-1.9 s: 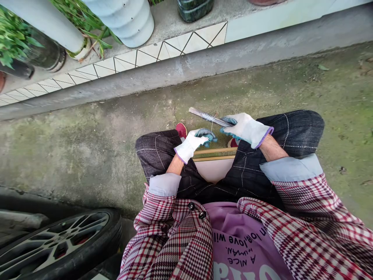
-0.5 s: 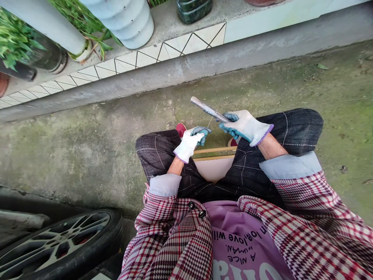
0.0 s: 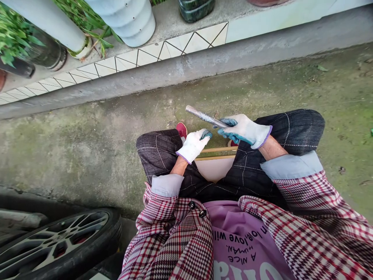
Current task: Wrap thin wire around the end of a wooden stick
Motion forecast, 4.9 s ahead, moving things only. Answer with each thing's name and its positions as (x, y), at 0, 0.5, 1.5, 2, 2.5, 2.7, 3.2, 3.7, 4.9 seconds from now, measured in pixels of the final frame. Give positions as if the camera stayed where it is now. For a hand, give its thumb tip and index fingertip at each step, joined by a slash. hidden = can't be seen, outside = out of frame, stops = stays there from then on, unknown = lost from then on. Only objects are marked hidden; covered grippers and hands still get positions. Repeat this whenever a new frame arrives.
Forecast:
wooden stick with wire coil: (211, 120) (209, 139) hidden hidden (217, 120) (215, 118) (213, 151) (218, 137) (220, 123)
thin metal wire: (211, 127) (206, 139) (211, 145) (210, 147) (211, 125) (213, 122) (211, 143) (213, 137) (216, 128)
right hand: (217, 133)/(218, 131) (223, 148)/(224, 145) unknown

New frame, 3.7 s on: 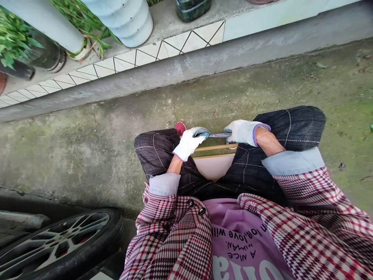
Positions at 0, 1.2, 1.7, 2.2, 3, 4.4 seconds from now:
wooden stick with wire coil: (217, 135) (218, 121) (212, 123) (217, 139) (215, 116) hidden
thin metal wire: (212, 135) (214, 126) (211, 127) (210, 140) (213, 119) (218, 74)
short thin wooden stick: hidden hidden hidden hidden (201, 143) (192, 121)
left hand: (205, 137)/(209, 133) (210, 139)/(214, 134) (209, 136)/(210, 135) (207, 133)/(205, 132) (205, 128)/(206, 127) (208, 95)/(212, 94)
right hand: (226, 142)/(229, 139) (227, 129)/(228, 128) (222, 134)/(221, 133) (230, 141)/(230, 140) (222, 124)/(223, 125) unknown

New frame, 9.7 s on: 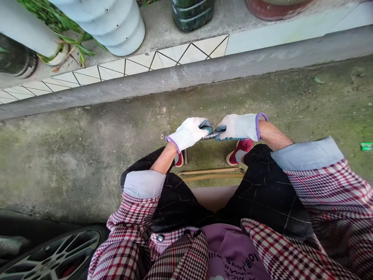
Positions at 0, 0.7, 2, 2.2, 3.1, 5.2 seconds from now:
wooden stick with wire coil: (216, 137) (217, 123) (216, 108) (226, 105) (243, 104) (235, 120)
thin metal wire: (212, 135) (212, 124) (209, 107) (219, 101) (237, 97) (231, 119)
short thin wooden stick: (185, 156) hidden (193, 149) (194, 151) (203, 150) (201, 151)
left hand: (207, 131)/(209, 133) (207, 129)/(207, 131) (214, 105)/(211, 103) (222, 111)/(221, 101) (243, 106)/(238, 105) (231, 128)/(227, 128)

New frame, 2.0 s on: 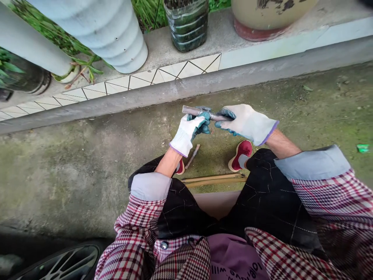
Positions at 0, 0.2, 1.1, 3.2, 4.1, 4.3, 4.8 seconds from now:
wooden stick with wire coil: (212, 117) (221, 114) (236, 113) (231, 127) (233, 123) (225, 120) (226, 115)
thin metal wire: (206, 116) (215, 111) (231, 107) (227, 126) (224, 119) (220, 117) (221, 111)
short thin wooden stick: (193, 156) (194, 157) (202, 156) (201, 157) (202, 156) (201, 154) (202, 151)
left hand: (210, 115)/(208, 113) (218, 120)/(217, 111) (236, 114)/(232, 114) (228, 135)/(224, 134) (224, 132)/(226, 119) (221, 128)/(221, 119) (222, 124)/(217, 121)
right hand: (216, 126)/(223, 126) (226, 122)/(234, 124) (236, 119)/(242, 126) (229, 130)/(232, 129) (236, 123)/(239, 138) (225, 123)/(227, 132) (228, 118)/(229, 127)

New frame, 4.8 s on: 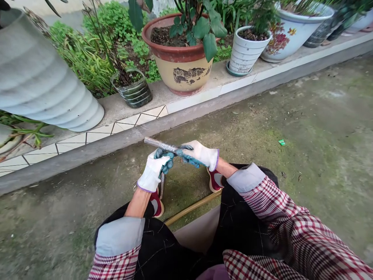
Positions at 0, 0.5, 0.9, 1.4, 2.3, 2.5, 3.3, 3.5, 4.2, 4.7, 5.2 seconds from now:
left hand: (172, 158)/(170, 156) (170, 160)/(171, 150) (172, 155)/(170, 148) (172, 156)/(173, 152) (170, 160)/(172, 153) (170, 160)/(172, 156) (171, 157)/(172, 157) (172, 157)/(172, 158) (170, 156)/(169, 154) (171, 156)/(169, 153) (172, 158)/(174, 149)
right hand: (176, 152)/(180, 158) (174, 153)/(176, 161) (176, 152)/(178, 155) (175, 149)/(177, 153) (175, 154)/(174, 161) (174, 154)/(175, 161) (173, 158)/(175, 165) (173, 160)/(175, 167) (180, 154)/(178, 151) (176, 155)/(177, 155) (175, 154)/(182, 159)

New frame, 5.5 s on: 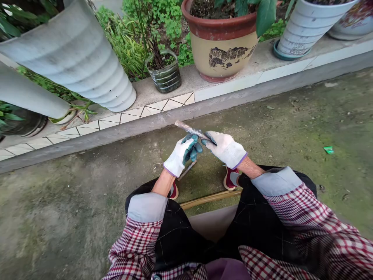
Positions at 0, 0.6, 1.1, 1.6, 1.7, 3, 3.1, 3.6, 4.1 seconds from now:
wooden stick with wire coil: (199, 135) (206, 134) (206, 166) (208, 133) (208, 131) (215, 129) (214, 128) stops
thin metal wire: (195, 134) (203, 137) (200, 164) (204, 137) stops
short thin wooden stick: (186, 170) (188, 167) (189, 166) (189, 165) (191, 164) (197, 167) (200, 166) (197, 164) (193, 166)
left hand: (199, 138)/(200, 140) (199, 146)/(199, 145) (198, 156)/(197, 157) (201, 146)/(202, 145) (202, 147)/(203, 144) (200, 157)/(202, 144) (201, 158)/(204, 145) (202, 156)/(203, 146) (199, 149)/(198, 147)
right hand: (206, 141)/(205, 140) (205, 137)/(207, 143) (211, 165)/(214, 166) (209, 136)/(212, 140) (208, 135)/(212, 139) (211, 136)/(214, 132) (212, 136)/(214, 133) (215, 131)/(215, 130) (215, 130)/(218, 134)

